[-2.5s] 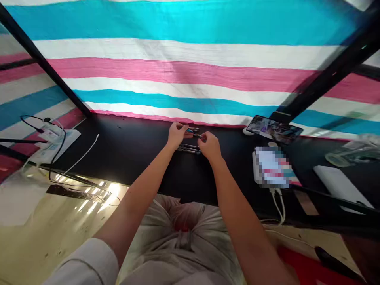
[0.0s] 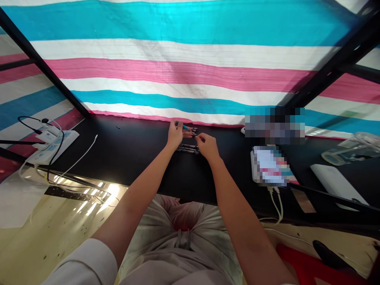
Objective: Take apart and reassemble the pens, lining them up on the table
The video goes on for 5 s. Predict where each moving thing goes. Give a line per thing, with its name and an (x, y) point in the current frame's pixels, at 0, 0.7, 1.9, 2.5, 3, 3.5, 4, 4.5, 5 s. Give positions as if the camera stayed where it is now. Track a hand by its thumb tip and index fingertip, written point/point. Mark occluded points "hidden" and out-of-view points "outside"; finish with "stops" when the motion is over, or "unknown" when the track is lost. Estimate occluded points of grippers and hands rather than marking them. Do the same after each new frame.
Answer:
teal pen: (188, 129) (194, 134) (194, 135) (194, 134) (193, 134) (194, 134) (193, 135) (194, 136) (200, 130)
left hand: (183, 119)/(181, 124) (195, 128)/(191, 130) (192, 127)/(184, 137) (190, 127)/(190, 129) (186, 129)/(187, 127) (188, 129)/(189, 129) (191, 129)/(188, 132) (195, 129)/(187, 132) (186, 118)/(186, 128)
right hand: (196, 137)/(195, 141) (196, 138)/(196, 138) (197, 140)/(196, 137) (197, 138)/(197, 137) (197, 138)/(197, 137) (197, 137)/(199, 137) (197, 138)/(199, 137) (195, 138)/(196, 138) (220, 123)/(206, 125)

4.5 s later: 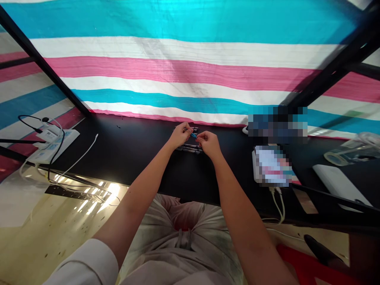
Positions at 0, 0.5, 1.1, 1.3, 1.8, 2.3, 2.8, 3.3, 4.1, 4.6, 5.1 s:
teal pen: (195, 135) (201, 129) (202, 132) (202, 132) (202, 133) (202, 132) (201, 132) (196, 132) (191, 131) (188, 136) (187, 135)
left hand: (196, 129)/(189, 132) (188, 118)/(187, 128) (175, 113)/(189, 130) (175, 114)/(189, 130) (176, 114)/(189, 131) (177, 114)/(190, 131) (181, 114)/(189, 130) (189, 130)/(186, 129) (185, 127)/(180, 126) (179, 135)/(179, 134) (177, 133)/(178, 132)
right hand: (196, 138)/(197, 138) (221, 123)/(207, 125) (218, 129)/(211, 123) (218, 129)/(211, 124) (217, 130)/(212, 124) (220, 130)/(214, 124) (219, 128)/(211, 125) (205, 130)/(206, 132) (203, 134)/(202, 135) (200, 138)/(199, 137) (193, 145)/(191, 143)

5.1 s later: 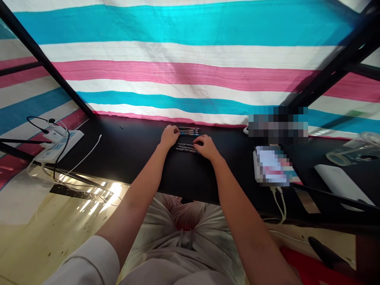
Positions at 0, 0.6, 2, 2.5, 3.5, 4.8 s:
clear pen with dark grip: (188, 145) (191, 133) (188, 136) (195, 132) (192, 131) (189, 131)
left hand: (179, 133)/(180, 133) (184, 126)/(186, 127) (172, 118)/(174, 132) (192, 125)/(190, 122) (195, 125)/(187, 128) (184, 119)/(178, 125)
right hand: (194, 145)/(193, 143) (200, 138)/(198, 138) (192, 141)/(190, 145) (200, 138)/(200, 138) (200, 137)/(197, 137) (198, 138)/(200, 140)

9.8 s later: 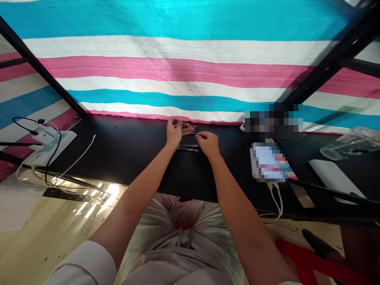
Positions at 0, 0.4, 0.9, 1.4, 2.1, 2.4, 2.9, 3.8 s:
clear pen with dark grip: (187, 127) (193, 131) (193, 132) (193, 132) (193, 132) (193, 133) (192, 133) (203, 128)
left hand: (183, 116)/(179, 119) (193, 124)/(188, 126) (193, 129)/(192, 126) (193, 130)/(191, 126) (192, 127)/(188, 130) (190, 128)/(188, 130) (189, 126)/(186, 130) (180, 114)/(188, 129)
right hand: (196, 135)/(195, 136) (195, 137)/(194, 134) (197, 137)/(194, 133) (198, 136)/(194, 133) (197, 137)/(195, 131) (194, 135)/(194, 132) (196, 138)/(194, 135) (220, 124)/(208, 125)

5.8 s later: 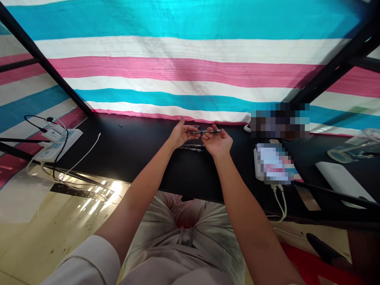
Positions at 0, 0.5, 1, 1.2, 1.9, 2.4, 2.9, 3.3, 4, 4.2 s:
clear pen with dark grip: (205, 131) (203, 130) (193, 137) (192, 136) (190, 135) (190, 135) (190, 135) (190, 135) hidden hidden
clear gray pen: (192, 146) (192, 146) (192, 146) (192, 146) (189, 145) (189, 136) (191, 136) (191, 136) (191, 131) (190, 131)
left hand: (183, 113)/(197, 131) (197, 128)/(195, 129) (185, 136)/(187, 135) (181, 135)/(184, 135) (178, 130)/(180, 131) (180, 132)/(182, 135) (184, 137)/(185, 136) (183, 137)/(184, 136) (185, 124)/(189, 125) (181, 123)/(184, 127)
right hand: (221, 127)/(214, 126) (217, 123)/(214, 126) (204, 138)/(203, 136) (205, 138)/(202, 136) (198, 146)/(196, 145) (201, 140)/(198, 141) (200, 141)/(197, 140) (201, 139)/(198, 141) (200, 136)/(196, 139) (197, 137)/(194, 138)

